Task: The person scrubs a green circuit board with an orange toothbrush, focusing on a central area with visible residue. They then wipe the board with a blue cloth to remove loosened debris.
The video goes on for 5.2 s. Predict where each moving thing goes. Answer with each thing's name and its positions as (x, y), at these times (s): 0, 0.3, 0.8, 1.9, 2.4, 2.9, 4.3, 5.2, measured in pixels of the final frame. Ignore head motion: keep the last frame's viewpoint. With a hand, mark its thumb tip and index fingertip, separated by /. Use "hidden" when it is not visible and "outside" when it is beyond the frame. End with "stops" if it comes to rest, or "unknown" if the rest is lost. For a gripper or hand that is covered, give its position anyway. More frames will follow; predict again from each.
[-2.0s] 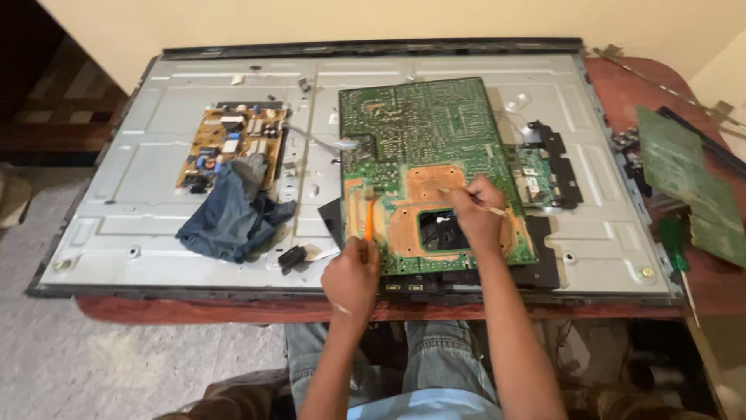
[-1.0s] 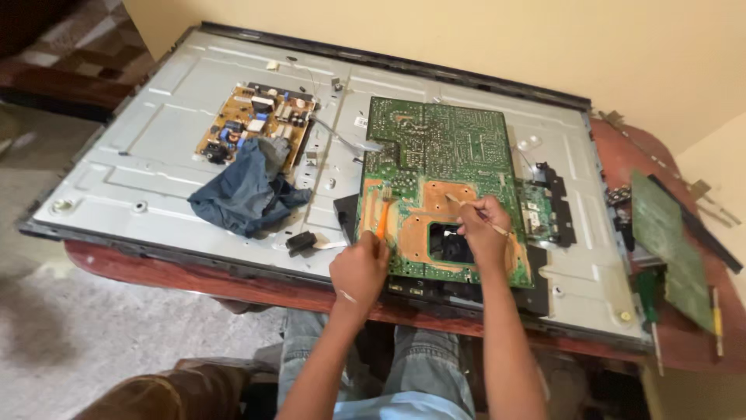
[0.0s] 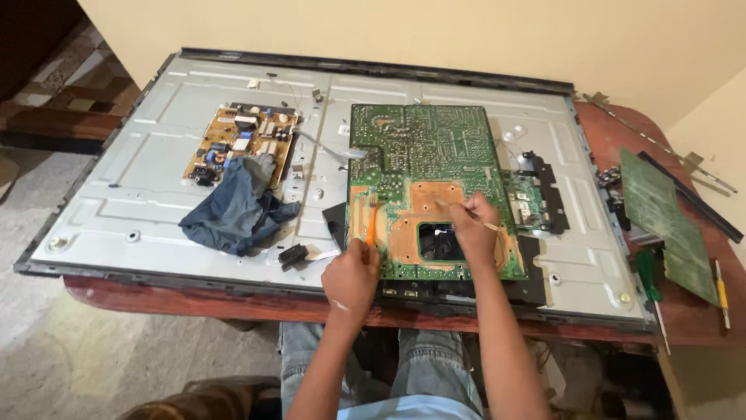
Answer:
orange toothbrush: (371, 237) (371, 239) (378, 237) (394, 282) (411, 281) (433, 278) (467, 233) (468, 240)
thin red and black precision screwdriver: (467, 213) (466, 213) (628, 265) (586, 273) stops
left hand: (374, 249)/(365, 256) (373, 247)/(364, 254) (379, 246)/(364, 253) (396, 284)/(386, 287) (413, 288)/(406, 298) (429, 276)/(427, 289) (387, 235)/(381, 215) (385, 237)/(379, 218)
right hand: (454, 205)/(463, 215) (453, 205)/(458, 212) (609, 257)/(611, 244) (554, 314)/(557, 283) (490, 332)/(499, 289) (439, 316)/(443, 285) (473, 260)/(483, 267) (473, 263)/(482, 272)

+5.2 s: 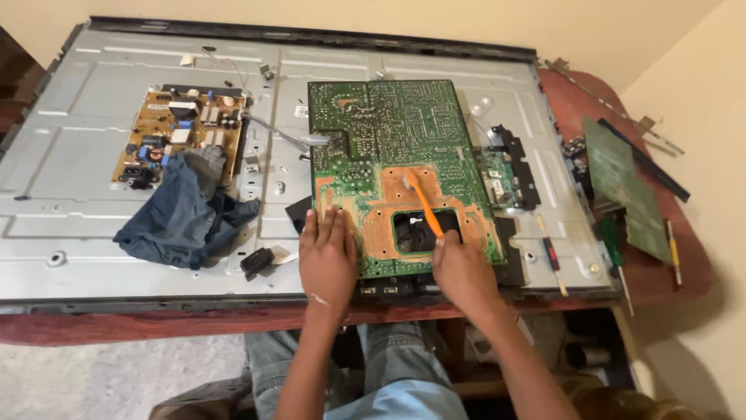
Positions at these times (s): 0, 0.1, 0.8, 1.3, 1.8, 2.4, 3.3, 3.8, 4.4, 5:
orange toothbrush: (436, 228) (440, 235) (436, 234) (429, 234) (440, 232) (433, 226) (428, 238) (439, 228) (440, 233) (423, 236)
left hand: (349, 235)/(341, 214) (349, 234)/(341, 214) (331, 239)/(332, 221) (322, 258)/(323, 221) (316, 255)/(310, 223) stops
right hand: (442, 252)/(452, 259) (441, 252)/(451, 259) (437, 245)/(445, 254) (434, 251)/(445, 256) (441, 254)/(449, 261) (433, 250)/(442, 252) (431, 247)/(440, 253) (435, 242)/(444, 248) (435, 241)/(442, 249) (427, 247)/(432, 252)

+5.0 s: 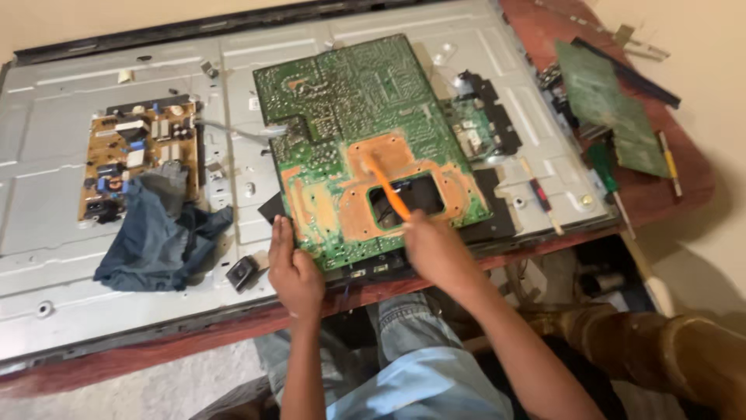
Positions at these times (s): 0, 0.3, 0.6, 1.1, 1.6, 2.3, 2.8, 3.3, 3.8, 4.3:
orange toothbrush: (401, 209) (403, 198) (411, 192) (409, 208) (427, 205) (431, 201) (410, 202) (412, 216) (419, 204) (398, 211)
left hand: (293, 251)/(283, 218) (296, 251)/(287, 217) (292, 252)/(284, 219) (290, 251)/(282, 220) (292, 252)/(282, 220) (299, 252)/(286, 221) (298, 252)/(289, 223) (300, 251)/(290, 222) (302, 252)/(297, 225) (301, 252)/(301, 226)
right hand: (406, 220)/(413, 224) (417, 217)/(425, 220) (423, 210)/(433, 216) (414, 219)/(427, 222) (417, 215)/(427, 219) (425, 213)/(436, 217) (424, 228)/(421, 200) (422, 236)/(416, 201) (421, 230)/(412, 196) (417, 235)/(399, 199)

